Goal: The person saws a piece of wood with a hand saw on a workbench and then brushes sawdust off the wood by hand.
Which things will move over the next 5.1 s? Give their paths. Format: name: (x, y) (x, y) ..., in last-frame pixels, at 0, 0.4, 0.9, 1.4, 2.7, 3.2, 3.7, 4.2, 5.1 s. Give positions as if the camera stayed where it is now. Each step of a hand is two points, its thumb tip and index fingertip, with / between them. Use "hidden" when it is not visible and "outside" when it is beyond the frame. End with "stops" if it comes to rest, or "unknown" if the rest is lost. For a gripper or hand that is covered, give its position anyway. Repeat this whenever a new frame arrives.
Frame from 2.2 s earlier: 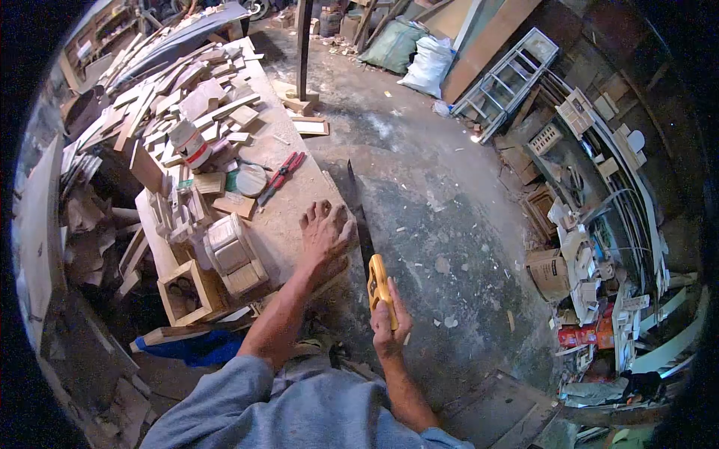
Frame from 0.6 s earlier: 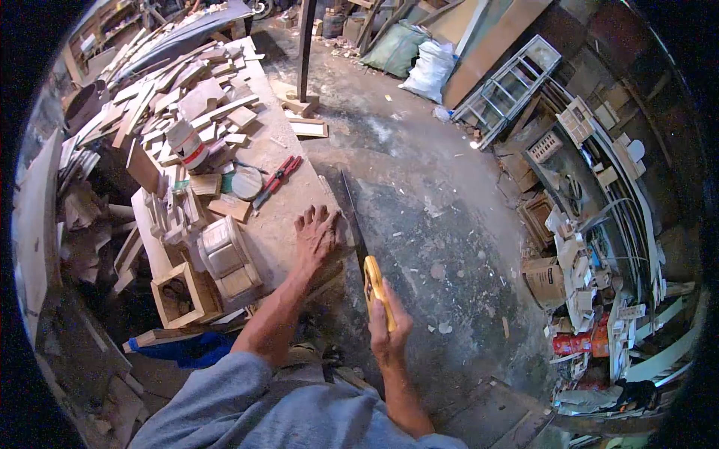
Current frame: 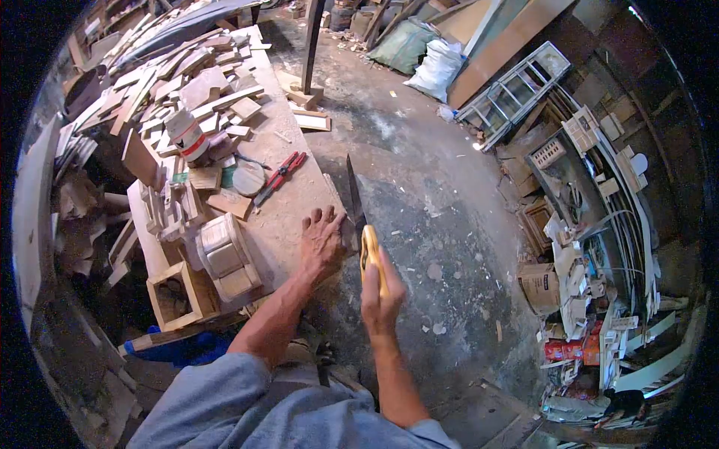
hand saw with yellow handle: (363, 227) (362, 222) (368, 228) (371, 222) (371, 225) (379, 248) (374, 214) (371, 211) (378, 244)
left hand: (340, 235)/(344, 219) (342, 235)/(344, 217) (348, 242)/(346, 218) (349, 232)/(346, 217) (348, 213)/(343, 210) (345, 221)/(342, 210) (345, 223)/(344, 209) (348, 219)/(343, 210) (345, 217)/(341, 209)
right hand: (374, 267)/(382, 248) (375, 265)/(382, 247) (380, 263)/(386, 246) (379, 260)/(389, 243) (383, 266)/(387, 249) (398, 279)/(400, 263) (397, 235)/(397, 222) (392, 234)/(389, 220) (400, 279)/(394, 265)

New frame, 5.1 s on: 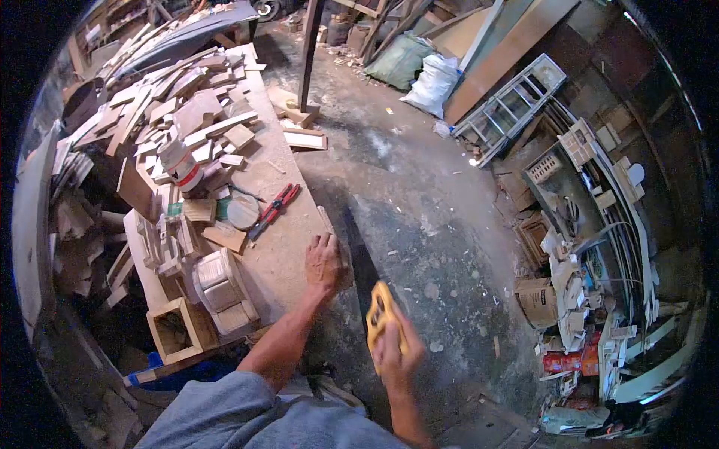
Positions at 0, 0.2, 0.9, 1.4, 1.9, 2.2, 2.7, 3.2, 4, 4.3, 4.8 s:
hand saw with yellow handle: (371, 286) (362, 249) (397, 291) (379, 280) (372, 290) (371, 300) (367, 268) (362, 246) (364, 256) (360, 245) (361, 244)
right hand: (392, 320)/(387, 306) (381, 273)/(379, 261) (408, 303)/(413, 292) (399, 322)/(401, 301) (390, 335)/(394, 312) (386, 347)/(392, 324) (387, 290)/(387, 277) (377, 252)/(375, 246) (378, 275)/(382, 260) (376, 246)/(373, 243) (377, 229)/(374, 231)

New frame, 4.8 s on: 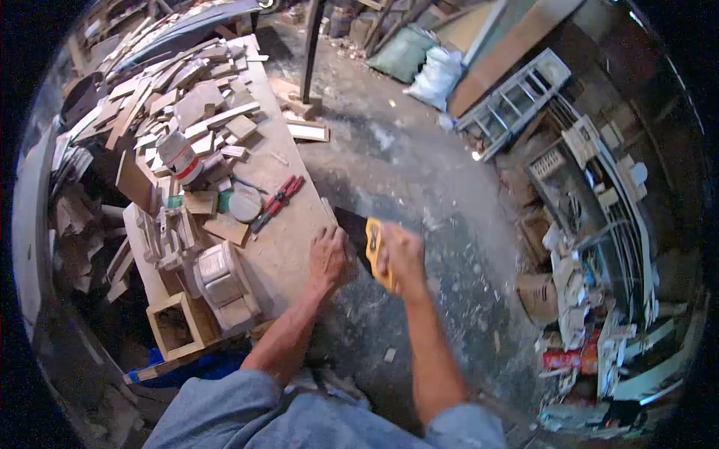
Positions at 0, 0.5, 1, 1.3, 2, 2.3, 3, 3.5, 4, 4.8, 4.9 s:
hand saw with yellow handle: (366, 237) (380, 256) (366, 233) (365, 233) (374, 272) (363, 241) (371, 275) (365, 245) (366, 240) (351, 236) (354, 240)
right hand: (383, 223)/(379, 224) (398, 256)/(396, 254) (378, 233)/(377, 229) (379, 240)/(380, 232) (397, 300)/(400, 283) (374, 264)/(378, 252) (381, 305)/(388, 287) (379, 243)/(375, 244) (385, 249)/(385, 242) (364, 264)/(371, 247) (365, 274)/(373, 256)

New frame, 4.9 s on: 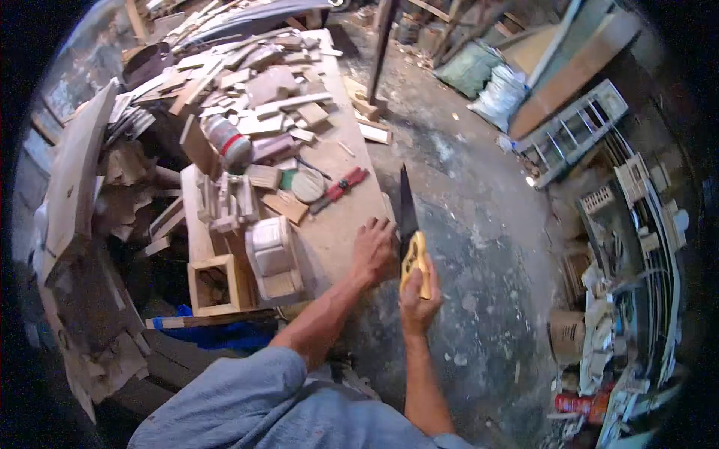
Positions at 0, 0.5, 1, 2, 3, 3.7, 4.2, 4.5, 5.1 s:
hand saw with yellow handle: (411, 236) (416, 269) (421, 252) (420, 285) (426, 281) (424, 250) (418, 239) (422, 247) (423, 244)
right hand: (416, 269)/(426, 254) (419, 307)/(430, 289) (425, 287)/(435, 272) (420, 330)/(429, 313) (433, 320)/(440, 303) (428, 283)/(435, 270) (432, 240)/(432, 238) (425, 276)/(436, 262) (436, 259)/(433, 247)

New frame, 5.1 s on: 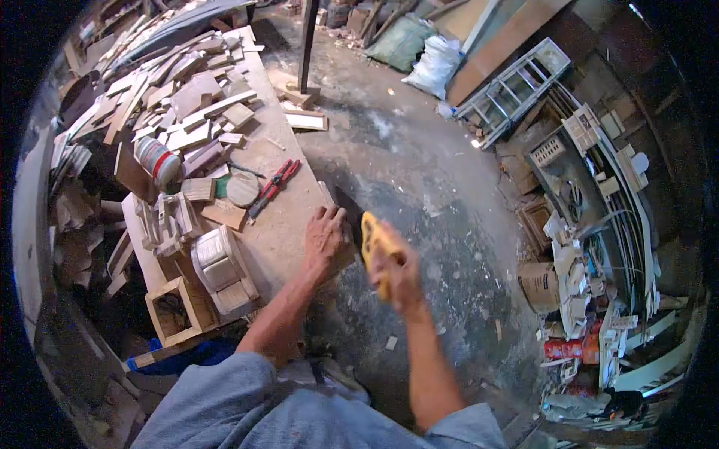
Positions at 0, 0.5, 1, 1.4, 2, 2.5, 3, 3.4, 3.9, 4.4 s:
hand saw with yellow handle: (363, 227) (361, 239) (352, 218) (371, 250) (356, 222) (386, 261) (355, 223) (374, 259) (358, 221) (394, 264)
right hand: (378, 240)/(375, 228) (370, 281)/(379, 262) (365, 209)/(363, 211) (386, 273)/(392, 256) (376, 238)/(377, 224) (413, 279)/(412, 268) (373, 243)/(379, 229) (398, 290)/(399, 273) (377, 229)/(376, 219) (422, 288)/(420, 268)

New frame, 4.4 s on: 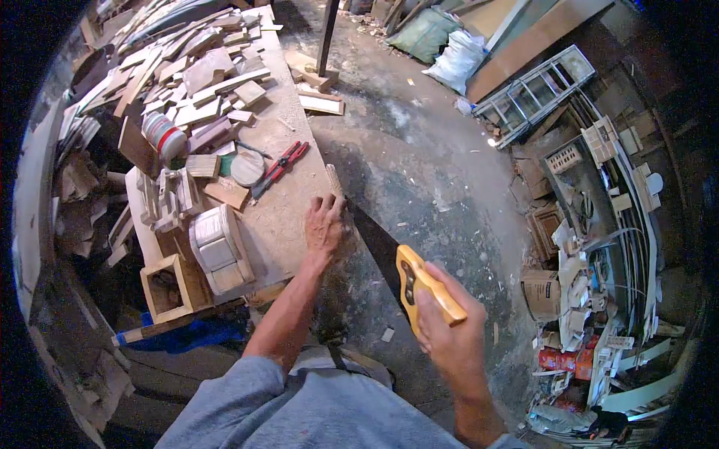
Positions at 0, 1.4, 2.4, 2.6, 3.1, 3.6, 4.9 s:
hand saw with yellow handle: (394, 260) (370, 198) (352, 186) (351, 188) (349, 184) (360, 202) (346, 180)
left hand: (341, 217)/(342, 202) (337, 194)/(336, 180) (337, 193)/(336, 180) (337, 196)/(335, 182) (336, 192)/(334, 176) (339, 192)/(338, 181) (338, 202)/(337, 183)
right hand: (421, 290)/(421, 268) (385, 198)/(383, 192) (368, 195)/(369, 183) (368, 220)/(375, 203) (360, 181)/(363, 173) (377, 231)/(384, 213) (351, 187)/(358, 173)

